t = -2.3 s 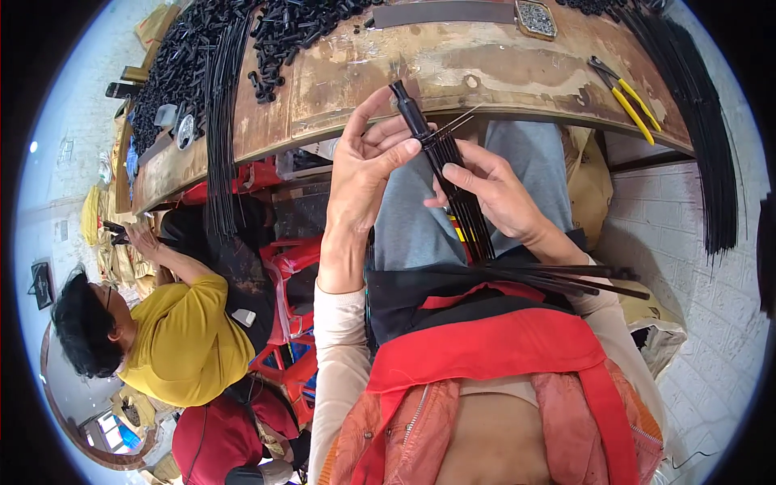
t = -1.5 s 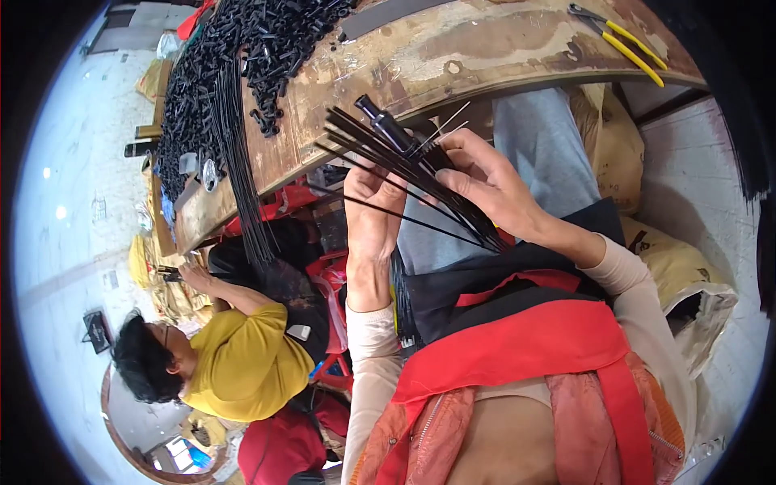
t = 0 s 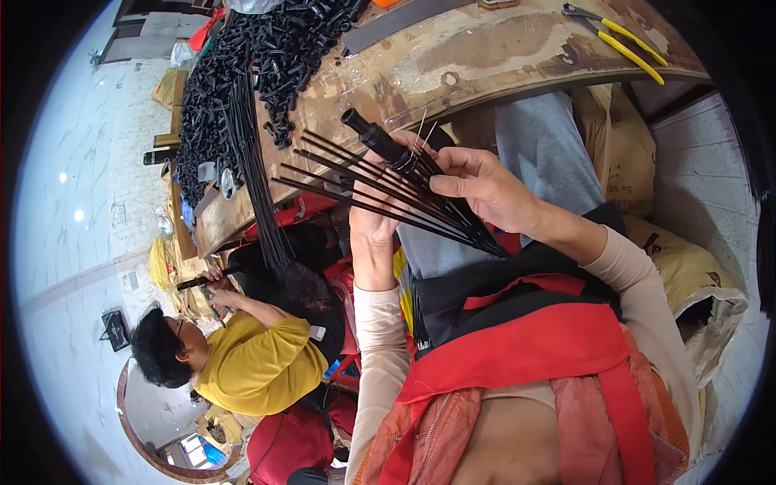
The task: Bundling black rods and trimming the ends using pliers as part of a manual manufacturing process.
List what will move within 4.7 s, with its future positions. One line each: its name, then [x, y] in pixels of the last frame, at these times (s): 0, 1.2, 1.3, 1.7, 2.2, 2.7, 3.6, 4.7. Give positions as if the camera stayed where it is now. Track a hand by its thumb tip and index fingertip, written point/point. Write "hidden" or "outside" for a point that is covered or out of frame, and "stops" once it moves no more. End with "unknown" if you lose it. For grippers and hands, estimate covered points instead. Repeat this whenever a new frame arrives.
bundle of black umbrella ribs with runner: [427, 192] [429, 202] [427, 203] [428, 201] [431, 201] [429, 202] [461, 174] [448, 185]
yellow-handled pliers: [618, 39] [618, 39] [618, 39] [618, 39] [618, 39] [618, 39] [602, 28] [537, 165]
left hand: [383, 162]/[401, 141] [411, 165]/[393, 152] [408, 165]/[392, 153] [409, 166]/[401, 153] [417, 158]/[408, 148] [413, 163]/[413, 152] [465, 158]/[461, 132] [478, 185]/[481, 144]
right hand: [437, 184]/[435, 183] [426, 181]/[422, 171] [425, 182]/[421, 170] [421, 176]/[419, 162] [435, 168]/[428, 157] [429, 174]/[421, 167] [605, 45]/[613, 20] [545, 175]/[508, 144]

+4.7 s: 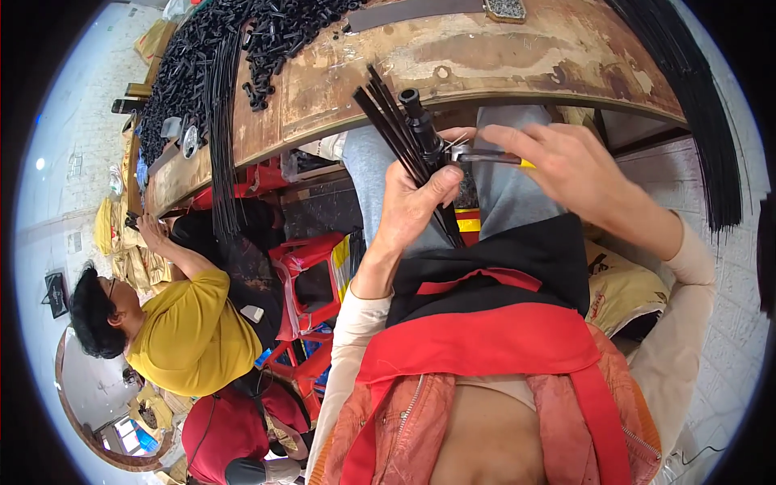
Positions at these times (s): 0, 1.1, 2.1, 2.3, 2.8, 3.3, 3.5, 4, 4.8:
bundle of black umbrella ribs with runner: [427, 164] [418, 185] [417, 162] [425, 160] [425, 162] [434, 156] [432, 148] [432, 146] [413, 158]
yellow-handled pliers: [515, 159] [521, 217] [510, 164] [519, 163] [517, 158] [526, 167] [519, 143] [518, 152] [479, 187]
left hand: [459, 166]/[464, 134] [442, 200]/[445, 185] [442, 159]/[441, 156] [454, 158]/[445, 157] [455, 156]/[450, 173] [465, 155]/[459, 164] [461, 142]/[456, 149] [458, 142]/[467, 124] [432, 156]/[447, 145]
right hand: [519, 171]/[492, 136] [512, 183]/[551, 259] [521, 173]/[494, 135] [528, 175]/[496, 131] [530, 166]/[496, 119] [527, 187]/[516, 138] [534, 155]/[522, 112] [540, 178]/[526, 139] [500, 174]/[488, 200]

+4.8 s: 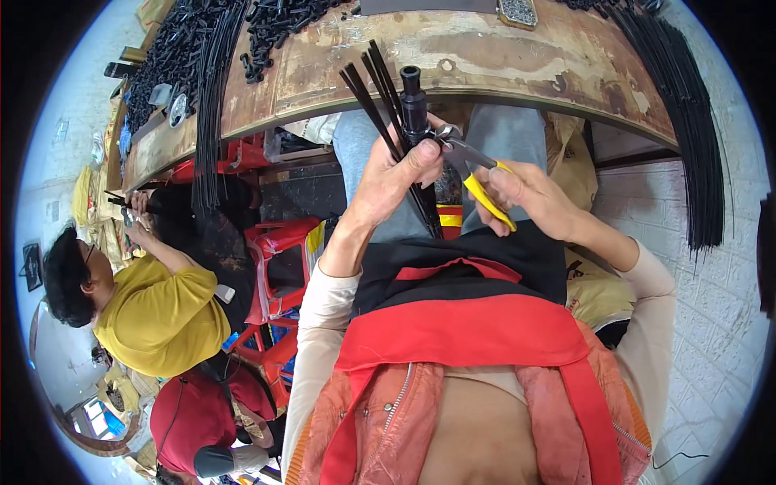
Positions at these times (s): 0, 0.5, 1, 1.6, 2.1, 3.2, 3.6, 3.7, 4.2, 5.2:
bundle of black umbrella ribs with runner: [412, 143] [417, 154] [419, 154] [438, 119] [438, 129] [412, 163] [417, 161] [420, 162] [422, 153] [413, 148]
yellow-handled pliers: [481, 178] [491, 190] [503, 191] [516, 13] outside [500, 129] [499, 137] [498, 130] [500, 174] [488, 116]
left hand: [434, 143]/[447, 135] [441, 163]/[442, 157] [440, 167]/[443, 157] [452, 102]/[464, 107] [455, 112]/[465, 117] [390, 142]/[447, 119] [403, 139]/[452, 119] [400, 135]/[456, 118] [398, 121]/[455, 133] [392, 95]/[430, 98]
right hand: [498, 169]/[479, 195] [493, 193]/[480, 205] [488, 187]/[505, 234] [537, 18]/[530, 8] outside [459, 145]/[458, 134] [457, 142]/[458, 128] [457, 142]/[457, 122] [503, 181]/[495, 171] [485, 140]/[490, 123]

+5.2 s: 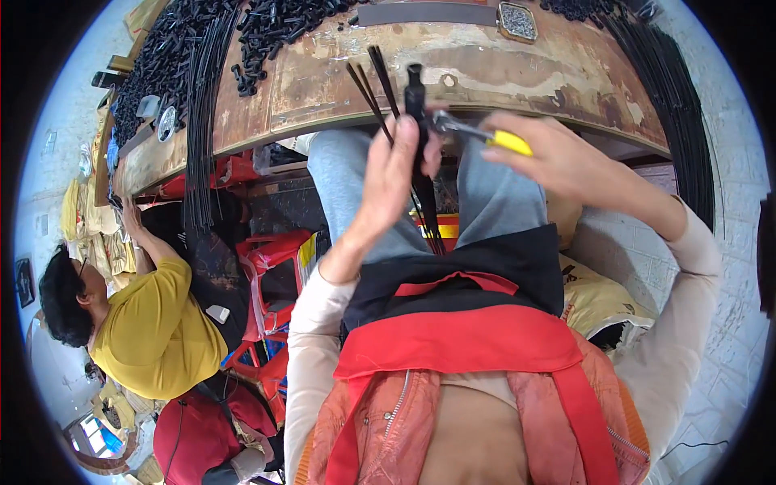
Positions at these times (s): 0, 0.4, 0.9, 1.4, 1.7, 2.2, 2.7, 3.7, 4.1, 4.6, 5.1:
bundle of black umbrella ribs with runner: [421, 170] [310, 189] [566, 156] [469, 192] [462, 212] [463, 210] [479, 191] [474, 159] [490, 185] [485, 191] [493, 188]
yellow-handled pliers: [495, 138] [524, 65] stops
small black plastic notch cap: hidden hidden hidden hidden hidden hidden hidden [497, 22] [533, 104] [531, 120] [524, 131]
left hand: [402, 117]/[436, 118] [111, 221]/[131, 171] [379, 148]/[409, 135] [456, 186]/[462, 159] [465, 192]/[463, 176] [470, 189]/[453, 181] [479, 182]/[480, 171] [489, 139]/[494, 122] [516, 155]/[527, 122] [507, 153]/[514, 126] [517, 157]/[517, 134]
right hand: [491, 161]/[494, 142] [476, 232]/[462, 212] [684, 195]/[698, 157] [471, 199]/[474, 157] [476, 196]/[480, 165] [477, 195]/[497, 172] [500, 181]/[518, 161] [513, 29]/[503, 16] [550, 107]/[531, 92] [549, 126]/[539, 112] [541, 136]/[536, 120]

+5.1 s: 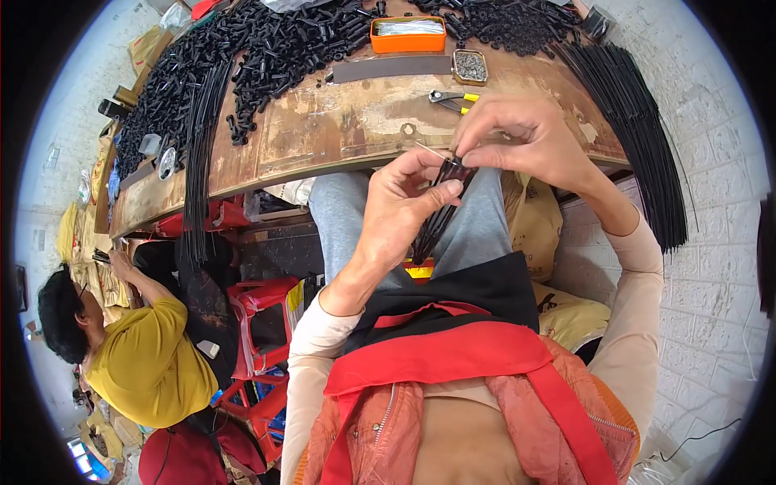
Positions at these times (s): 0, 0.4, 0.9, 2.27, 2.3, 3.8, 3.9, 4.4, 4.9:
bundle of black umbrella ribs with runner: [436, 216] [455, 206] [464, 198] [386, 207] [385, 207] [390, 220] [394, 233] [386, 240] [387, 237]
yellow-handled pliers: [463, 103] [463, 103] [463, 103] [463, 103] [463, 103] [450, 179] [456, 191] [443, 204] [442, 203]
small black plastic notch cap: [457, 162] [486, 157] [481, 142] [362, 133] [357, 135] [377, 183] [383, 198] [373, 206] [373, 200]
left hand: [457, 186]/[456, 167] [468, 176]/[472, 167] [471, 168]/[464, 158] [376, 139]/[375, 119] [375, 139]/[373, 120] [404, 193]/[408, 158] [413, 209]/[417, 172] [408, 218]/[413, 187] [405, 216]/[409, 186]
right hand: [474, 164]/[466, 151] [493, 177]/[498, 152] [487, 166]/[491, 141] [384, 192]/[388, 194] [383, 192]/[387, 194] [469, 177]/[436, 147] [470, 194]/[448, 168] [453, 215]/[430, 190] [448, 228]/[436, 195]

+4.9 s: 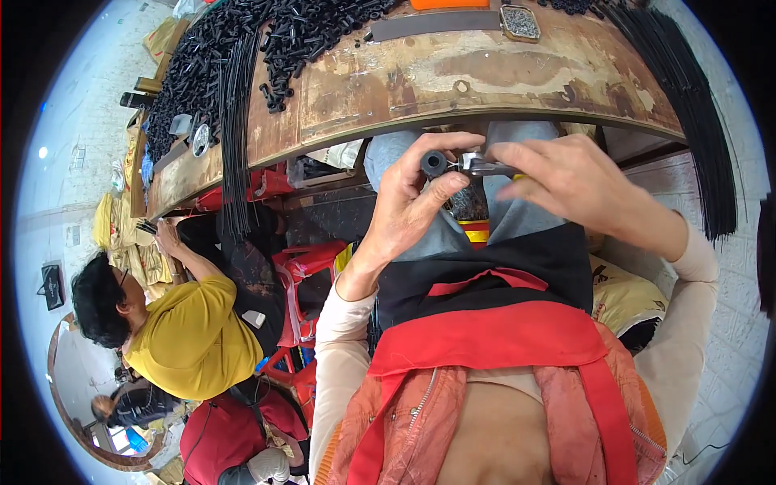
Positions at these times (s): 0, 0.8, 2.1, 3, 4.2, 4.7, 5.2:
bundle of black umbrella ribs with runner: [449, 204] [442, 196] [441, 194] [433, 142] [433, 183] [430, 182] [450, 187]
yellow-handled pliers: [509, 167] [513, 163] [505, 165] [530, 34] outside [508, 57] [505, 107]
small black plastic notch cap: [433, 162] [422, 153] [419, 144] [406, 107] [419, 141] [418, 130] [442, 130]
left hand: [469, 180]/[472, 148] [459, 172]/[469, 141] [447, 158]/[447, 146] [409, 106]/[427, 81] [418, 148]/[447, 126] [417, 132]/[443, 110] [431, 128]/[468, 106]
right hand: [513, 195]/[501, 158] [530, 201]/[525, 164] [504, 182]/[499, 175] [544, 47]/[533, 32] [518, 6]/[524, 14] [486, 68]/[478, 71] [472, 131]/[463, 133]

